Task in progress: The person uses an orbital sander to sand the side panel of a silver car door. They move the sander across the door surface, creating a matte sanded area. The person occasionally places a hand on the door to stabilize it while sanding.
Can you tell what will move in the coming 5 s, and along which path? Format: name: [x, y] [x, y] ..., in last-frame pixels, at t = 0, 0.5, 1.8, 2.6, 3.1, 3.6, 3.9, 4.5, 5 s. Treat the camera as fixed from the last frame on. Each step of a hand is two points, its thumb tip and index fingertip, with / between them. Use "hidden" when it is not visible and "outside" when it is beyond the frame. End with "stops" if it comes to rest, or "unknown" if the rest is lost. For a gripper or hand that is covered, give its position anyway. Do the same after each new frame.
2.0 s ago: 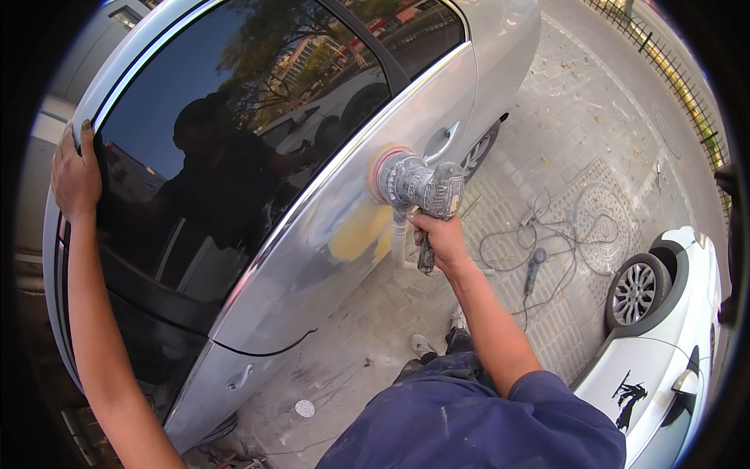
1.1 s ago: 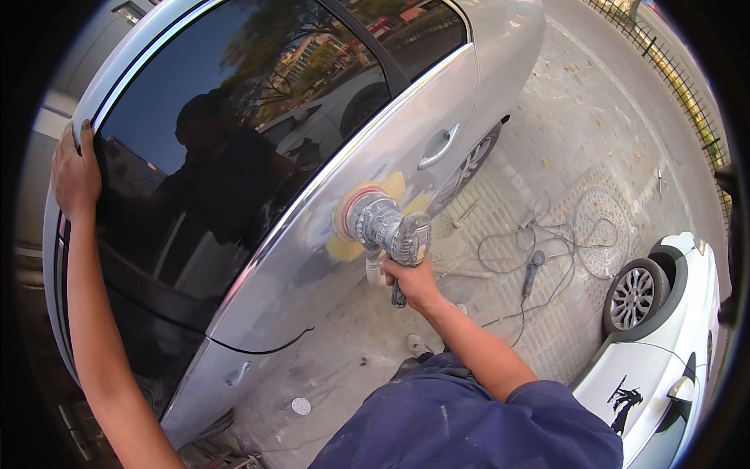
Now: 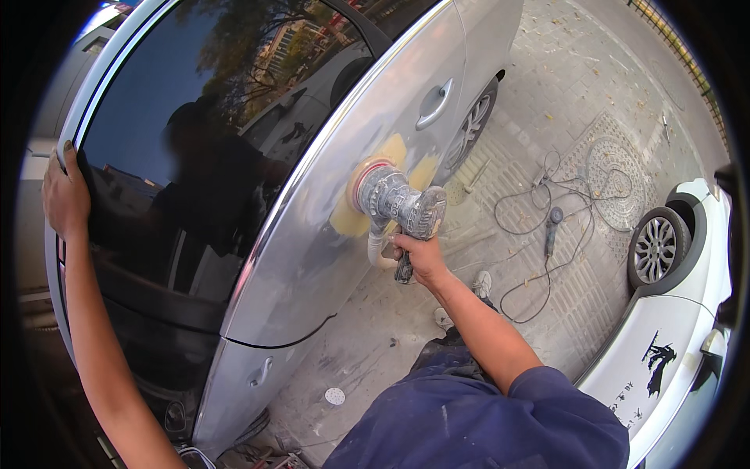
dusty gray orbital sander: [398, 202] [385, 214] [369, 242] [369, 247] [385, 233] [396, 217] [399, 213] [404, 200] [410, 194]
right hand: [392, 239]/[395, 233] [382, 252]/[386, 247] [379, 279]/[384, 264] [380, 283]/[383, 268] [387, 265]/[392, 254] [398, 252]/[403, 246] [402, 244]/[406, 240] [403, 237]/[408, 230] [412, 228]/[416, 223]

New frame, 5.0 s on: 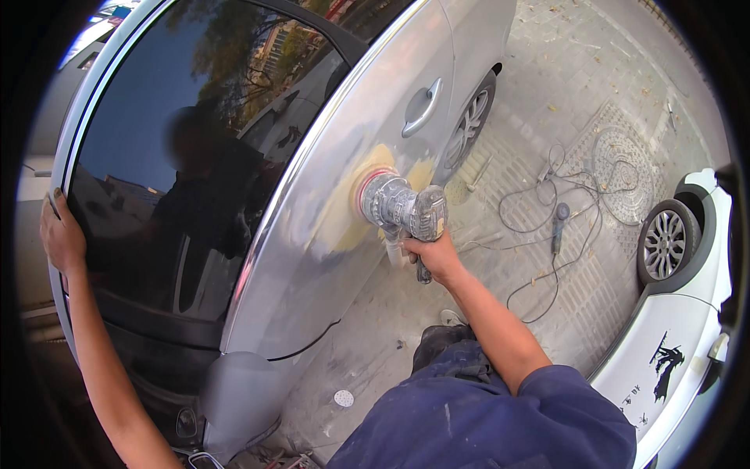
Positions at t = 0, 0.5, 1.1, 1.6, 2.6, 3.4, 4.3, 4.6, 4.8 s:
dusty gray orbital sander: [400, 205] [406, 190] [415, 189] [410, 184] [407, 193] [409, 195] [413, 201] [408, 191] [405, 212]
left hand: [59, 195]/[45, 193] [59, 196]/[45, 194] [62, 198]/[48, 197] [294, 201]/[294, 146] [330, 163]/[335, 125] [337, 179]/[349, 133] stops
right hand: [403, 241]/[408, 235] [405, 228]/[410, 220] [413, 223]/[417, 217] [407, 222]/[410, 218] [406, 226]/[407, 222] [404, 231]/[407, 227] [409, 232]/[411, 227] [406, 225]/[407, 219] [400, 244]/[403, 241]

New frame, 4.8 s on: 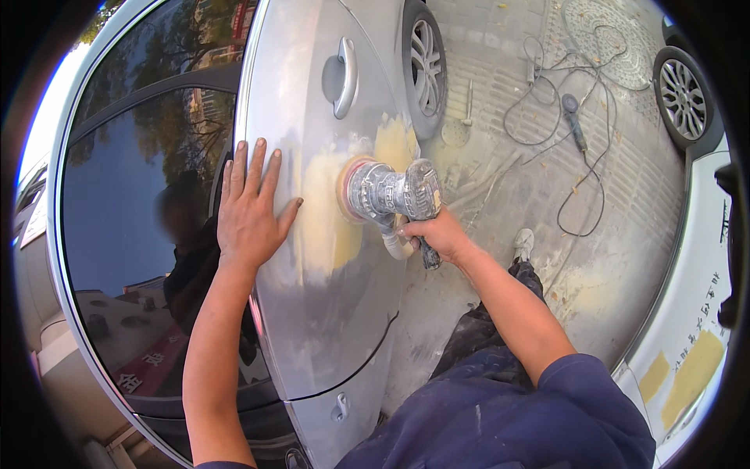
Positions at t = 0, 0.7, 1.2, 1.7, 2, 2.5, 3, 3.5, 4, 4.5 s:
dusty gray orbital sander: [391, 193] [371, 238] [372, 188] [369, 240] [365, 295] [375, 278] [384, 248] [388, 234] [395, 226] [395, 225]
left hand: [293, 198]/[277, 152] [286, 190]/[275, 150] stops
right hand: [403, 231]/[405, 226] [382, 274]/[383, 263] [385, 230]/[386, 225] [381, 276]/[383, 269] [378, 321]/[380, 307] [387, 308]/[387, 297] [394, 282]/[393, 274] [398, 267]/[398, 261] [402, 258]/[403, 253] [402, 256]/[402, 249]

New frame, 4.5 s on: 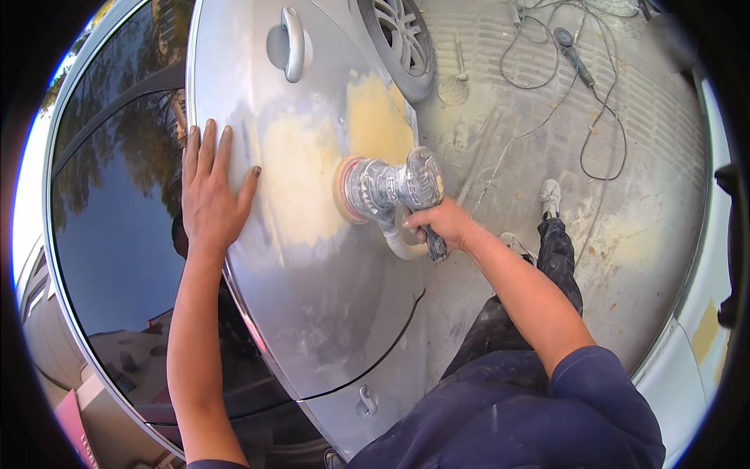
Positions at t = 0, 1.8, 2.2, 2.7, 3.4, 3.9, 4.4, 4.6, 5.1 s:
dusty gray orbital sander: [393, 188] [360, 156] [381, 191] [384, 176] [381, 164] [378, 178] [350, 150] [350, 115] [344, 115]
left hand: [248, 167]/[225, 128] [249, 172]/[227, 132] [249, 175]/[227, 133] [250, 177]/[229, 133] [252, 179]/[231, 135] [254, 179]/[232, 135] [253, 176]/[230, 135] [246, 175]/[230, 135] [232, 173]/[229, 136]
right hand: [407, 223]/[407, 215] [388, 203]/[387, 195] [399, 224]/[398, 214] [401, 211]/[400, 204] [401, 202]/[399, 193] [399, 215]/[398, 204] [378, 181]/[378, 163] [380, 154]/[378, 142] [374, 159]/[373, 149]

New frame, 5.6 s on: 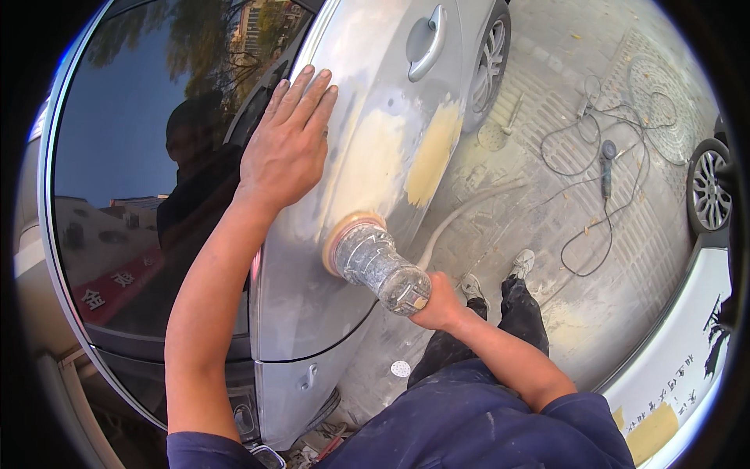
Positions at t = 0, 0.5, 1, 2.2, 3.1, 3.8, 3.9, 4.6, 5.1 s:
dusty gray orbital sander: [379, 265] [378, 246] [387, 247] [424, 222] [465, 151] [457, 140] [459, 141] [459, 129] [465, 116]
right hand: [399, 299]/[398, 281] [397, 289]/[399, 270] [402, 287]/[406, 260] [442, 253]/[438, 236] [472, 175]/[473, 169] [462, 166]/[462, 159] [466, 167]/[464, 158] [463, 155]/[461, 150] [471, 146]/[468, 138]

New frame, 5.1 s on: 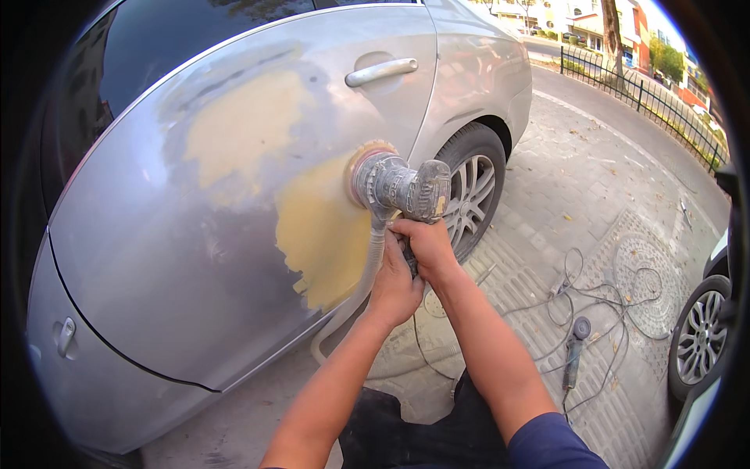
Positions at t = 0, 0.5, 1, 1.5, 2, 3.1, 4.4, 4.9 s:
dusty gray orbital sander: [400, 188] [407, 198] [406, 181] [377, 191] [330, 213] [378, 193] [333, 249] [342, 247]
left hand: [420, 275]/[391, 228] [426, 275]/[398, 230] [422, 269]/[395, 220] [407, 273]/[368, 230] [397, 291]/[360, 254] [401, 278]/[363, 241] [383, 316]/[337, 289] [384, 314]/[341, 289]
right hand: [393, 227]/[393, 217] [402, 229]/[402, 217] [400, 221]/[401, 212] [375, 233]/[376, 224] [335, 257]/[344, 247] [368, 237]/[371, 233] [329, 291]/[335, 276] [338, 291]/[343, 277]

